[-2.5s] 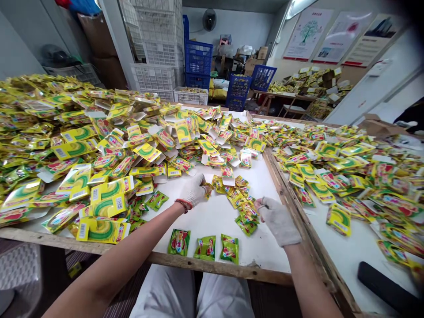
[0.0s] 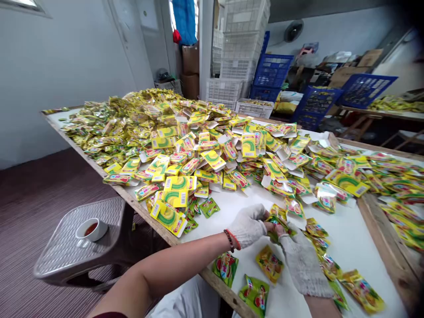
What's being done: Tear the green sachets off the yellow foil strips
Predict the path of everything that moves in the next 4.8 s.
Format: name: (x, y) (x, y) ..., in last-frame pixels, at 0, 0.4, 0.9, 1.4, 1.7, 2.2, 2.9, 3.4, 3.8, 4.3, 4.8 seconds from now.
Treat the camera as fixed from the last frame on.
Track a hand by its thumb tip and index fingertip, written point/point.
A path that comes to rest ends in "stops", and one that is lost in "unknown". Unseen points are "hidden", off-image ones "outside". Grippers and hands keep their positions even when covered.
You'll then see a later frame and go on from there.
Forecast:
green sachet with red print: (225, 268) (225, 268) (225, 268) (225, 268) (225, 268) (225, 268) (225, 268) (225, 268) (225, 268) (226, 259) (252, 236)
yellow foil sachet: (270, 263) (270, 263) (270, 263) (270, 263) (270, 263) (270, 263) (270, 263) (270, 263) (270, 263) (270, 263) (259, 232)
small yellow candy box: hidden hidden (188, 217) (234, 227) (243, 223) (259, 230) (262, 228) (270, 238) (270, 241) hidden hidden
left hand: (277, 227)/(269, 221) (182, 200)/(185, 193) (176, 215)/(185, 210) (235, 240)/(237, 216) (244, 234)/(245, 215) (257, 239)/(260, 225) (253, 233)/(263, 218) (263, 243)/(274, 224) (273, 238)/(265, 223) (228, 258)/(227, 253) (255, 232)/(245, 225)
right hand: (276, 225)/(276, 222) (276, 230)/(276, 226) (278, 229)/(277, 229) (282, 224)/(281, 224) (286, 225)/(284, 232) (278, 228)/(275, 227) (275, 236)/(276, 244) (273, 241)/(277, 252) (281, 244)/(289, 261) (312, 259)/(309, 249) (258, 235)/(260, 240)

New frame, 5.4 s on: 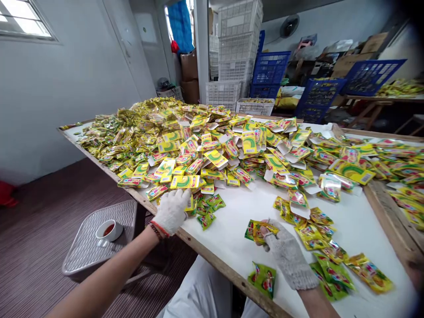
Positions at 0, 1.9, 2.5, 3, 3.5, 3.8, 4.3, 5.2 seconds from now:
small yellow candy box: (182, 202) (265, 233) (309, 271) outside stops
bunch of green and yellow sachets: hidden hidden hidden hidden (316, 245) (285, 237) (275, 237) (270, 237)
left hand: (188, 211)/(193, 193) (260, 241)/(265, 223) (311, 236)/(303, 234) (286, 235)/(285, 224) (284, 227)/(279, 221) (289, 234)/(281, 234) (200, 193)/(205, 178) (185, 197)/(198, 189)
right hand: (260, 227)/(259, 225) (274, 236)/(269, 241) unknown

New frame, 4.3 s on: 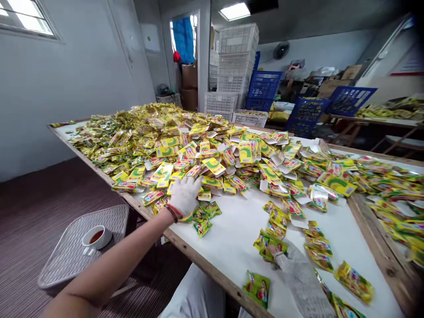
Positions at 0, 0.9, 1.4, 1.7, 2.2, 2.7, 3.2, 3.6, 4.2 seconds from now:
bunch of green and yellow sachets: (270, 246) (266, 245) (273, 246) (276, 260) (276, 250) hidden hidden hidden hidden
small yellow candy box: hidden (186, 210) (221, 218) (248, 251) (263, 252) (265, 254) (263, 260) (271, 260) outside
left hand: (199, 199)/(204, 185) (183, 203)/(197, 195) (218, 226)/(223, 211) (243, 258)/(251, 240) (258, 263)/(261, 243) (254, 260)/(264, 243) (274, 267)/(265, 256) (292, 262)/(282, 255) outside
right hand: (270, 244)/(268, 238) (268, 243)/(266, 238) (276, 242)/(273, 244) (276, 253)/(277, 257) (280, 249)/(277, 254) (279, 262)/(274, 268) (280, 268)/(266, 258) outside/(374, 317) unknown

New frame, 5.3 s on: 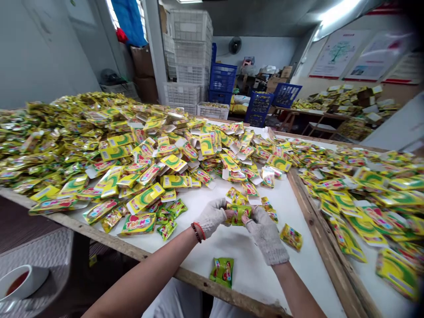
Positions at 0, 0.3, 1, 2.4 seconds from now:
bunch of green and yellow sachets: (238, 215) (235, 215) (247, 211) (238, 216)
small yellow candy box: hidden hidden (214, 209) (226, 216)
left hand: (239, 213)/(232, 211) (215, 202)/(215, 195) (222, 221)/(213, 203) (220, 224)/(227, 205)
right hand: (242, 214)/(244, 211) (234, 210)/(233, 210) (246, 207)/(246, 208) (235, 216)/(233, 219)

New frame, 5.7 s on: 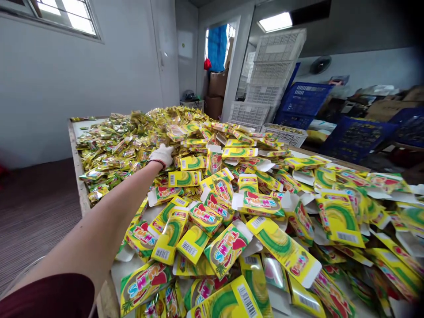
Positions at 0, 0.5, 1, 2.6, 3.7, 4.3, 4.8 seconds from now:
handful of yellow foil sachets: (166, 145) (150, 131) outside hidden hidden hidden hidden
left hand: (173, 161)/(174, 150) (155, 136)/(152, 126) unknown

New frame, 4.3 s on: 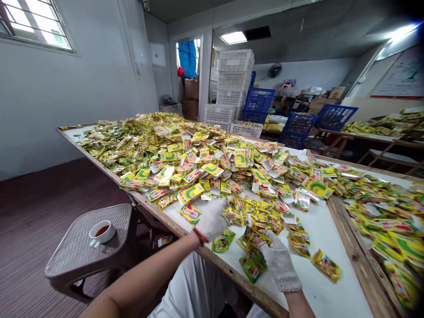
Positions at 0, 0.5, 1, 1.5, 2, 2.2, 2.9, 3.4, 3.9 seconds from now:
bunch of green and yellow sachets: (253, 239) (257, 236) (256, 250) (263, 250) hidden hidden hidden hidden hidden
small yellow candy box: hidden (220, 195) (240, 241) (248, 249) (251, 250) (248, 244) hidden hidden hidden
yellow foil sachet: hidden hidden hidden hidden hidden hidden hidden (249, 240) (257, 244)
left hand: (232, 216)/(229, 209) (226, 206)/(219, 187) (238, 251)/(244, 226) (239, 256)/(245, 240) (239, 256)/(248, 240) (238, 254)/(245, 237) (246, 254)/(245, 235) (233, 228)/(236, 229) (235, 218)/(235, 210)
right hand: (256, 238)/(256, 233) (262, 230)/(257, 224) (262, 244)/(259, 239) (263, 246)/(261, 242) (266, 251)/(265, 245) (267, 250)/(269, 245) unknown

